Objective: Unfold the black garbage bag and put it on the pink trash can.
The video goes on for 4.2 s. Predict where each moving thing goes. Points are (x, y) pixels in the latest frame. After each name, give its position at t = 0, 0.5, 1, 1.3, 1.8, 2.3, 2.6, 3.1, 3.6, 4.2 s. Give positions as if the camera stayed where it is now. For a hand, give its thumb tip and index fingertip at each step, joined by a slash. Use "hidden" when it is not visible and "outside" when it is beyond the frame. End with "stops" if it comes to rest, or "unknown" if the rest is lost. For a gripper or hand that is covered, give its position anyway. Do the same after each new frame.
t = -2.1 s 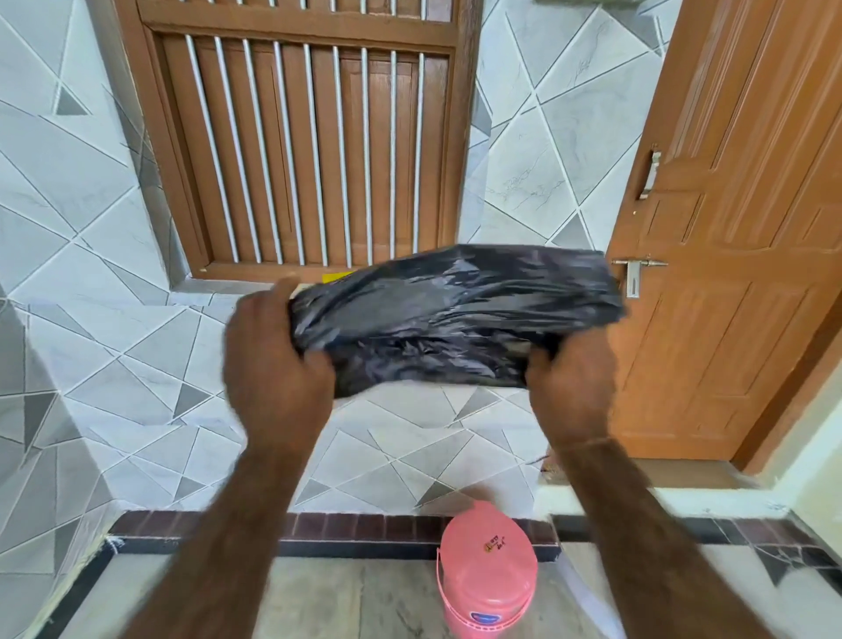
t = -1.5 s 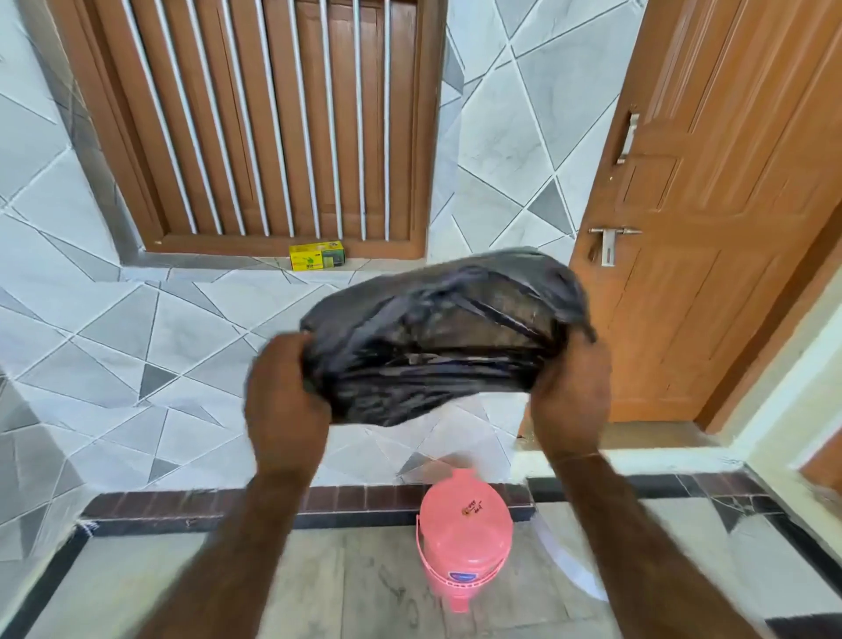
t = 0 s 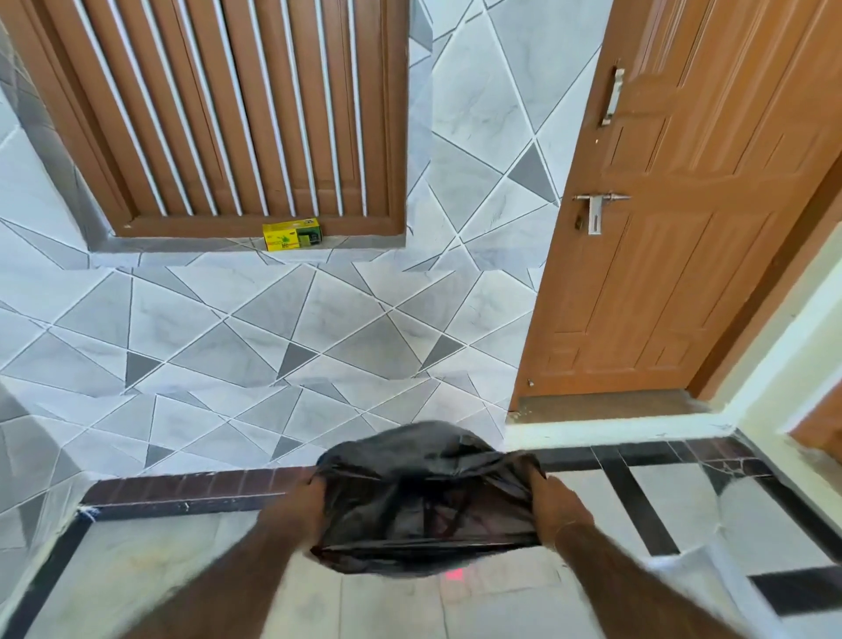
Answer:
black garbage bag: (425, 501) (454, 491) (398, 411) (403, 425) (399, 422) (404, 449) (448, 449) (464, 449) (447, 444) (448, 477)
left hand: (323, 501)/(320, 479) (361, 475)/(360, 457) (313, 403)/(307, 386) (317, 442)/(325, 424) (324, 425)/(327, 408) (339, 448)/(342, 425) (384, 442)/(389, 424) (413, 444)/(413, 438) (418, 450)/(411, 443) (409, 481)/(409, 472)
right hand: (524, 483)/(525, 471) (538, 464)/(527, 450) (495, 397)/(491, 369) (495, 423)/(488, 414) (476, 423)/(470, 408) (464, 444)/(461, 447) (505, 447)/(509, 442) (510, 454)/(514, 435) (470, 451)/(473, 417) (489, 495)/(495, 471)

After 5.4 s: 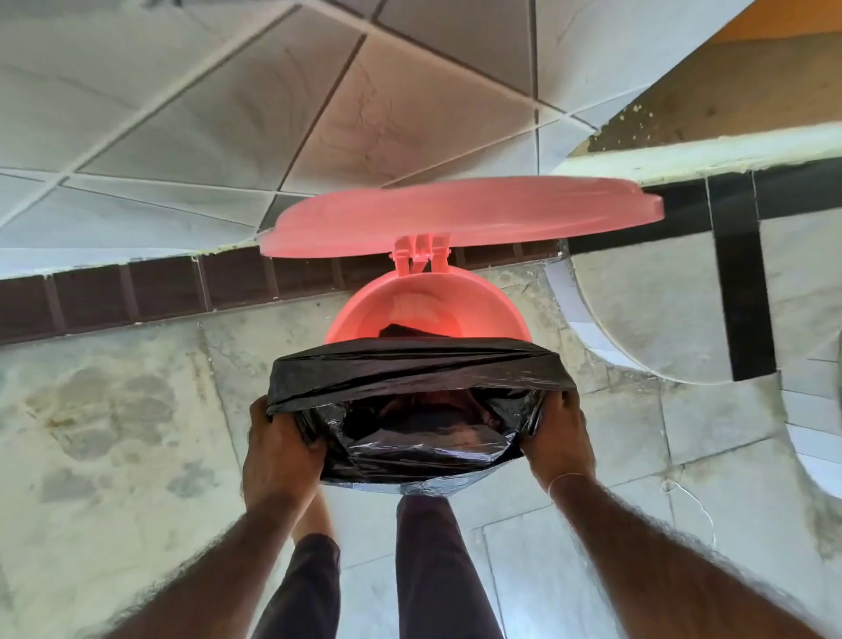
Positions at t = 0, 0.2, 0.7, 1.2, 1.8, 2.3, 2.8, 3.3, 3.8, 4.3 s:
black garbage bag: (421, 408) (422, 419) (423, 379) (430, 367) (427, 370) (429, 363) (431, 366) (433, 359) (421, 370) (426, 368)
left hand: (318, 435)/(300, 406) (332, 434)/(309, 412) (328, 400)/(315, 344) (337, 313)/(350, 289) (341, 287)/(344, 311) (397, 337)/(403, 356) (383, 338)/(381, 333) (376, 390)/(381, 392) (391, 509)/(405, 474) (336, 406)/(324, 366)
right hand: (524, 435)/(541, 385) (518, 443)/(539, 398) (533, 373)/(547, 325) (529, 315)/(522, 293) (512, 300)/(498, 316) (443, 367)/(431, 371) (448, 360)/(451, 355) (417, 413)/(416, 410) (410, 308)/(414, 309) (450, 416)/(448, 404)

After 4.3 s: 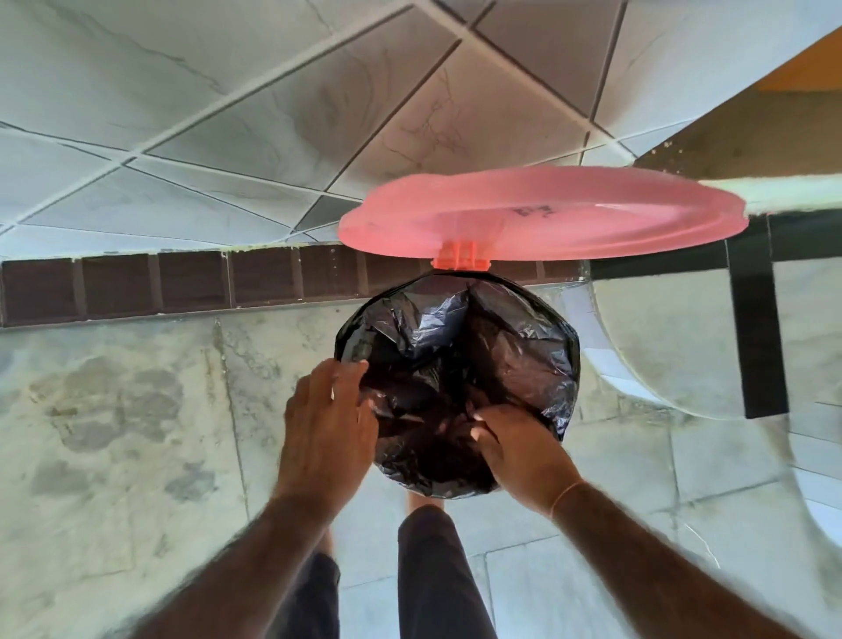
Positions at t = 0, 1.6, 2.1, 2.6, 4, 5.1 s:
black garbage bag: (457, 378) (452, 383) (456, 378) (440, 376) (458, 384) (453, 383)
right hand: (477, 429)/(472, 418) (539, 462)/(493, 447) (413, 436)/(406, 412) (425, 362)/(433, 370) (544, 308)/(523, 339) (503, 477)/(502, 467)

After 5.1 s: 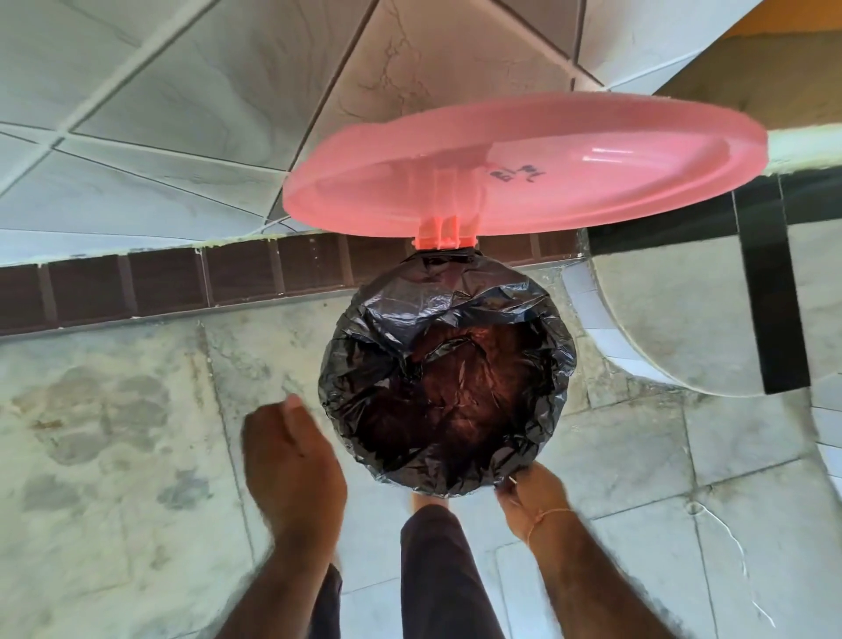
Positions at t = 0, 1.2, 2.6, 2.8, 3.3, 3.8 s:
black garbage bag: (447, 373) (446, 368) (441, 372) (442, 372) (445, 376) (452, 413)
left hand: (291, 401)/(310, 418) (423, 527)/(426, 531) (362, 339)/(350, 307) (358, 333)/(348, 300) (325, 329)/(330, 315) (306, 453)/(325, 437)
right hand: (504, 470)/(503, 460) (495, 432)/(489, 435) (497, 322)/(492, 289) (512, 293)/(520, 282) (562, 299)/(560, 307) (559, 479)/(568, 452)

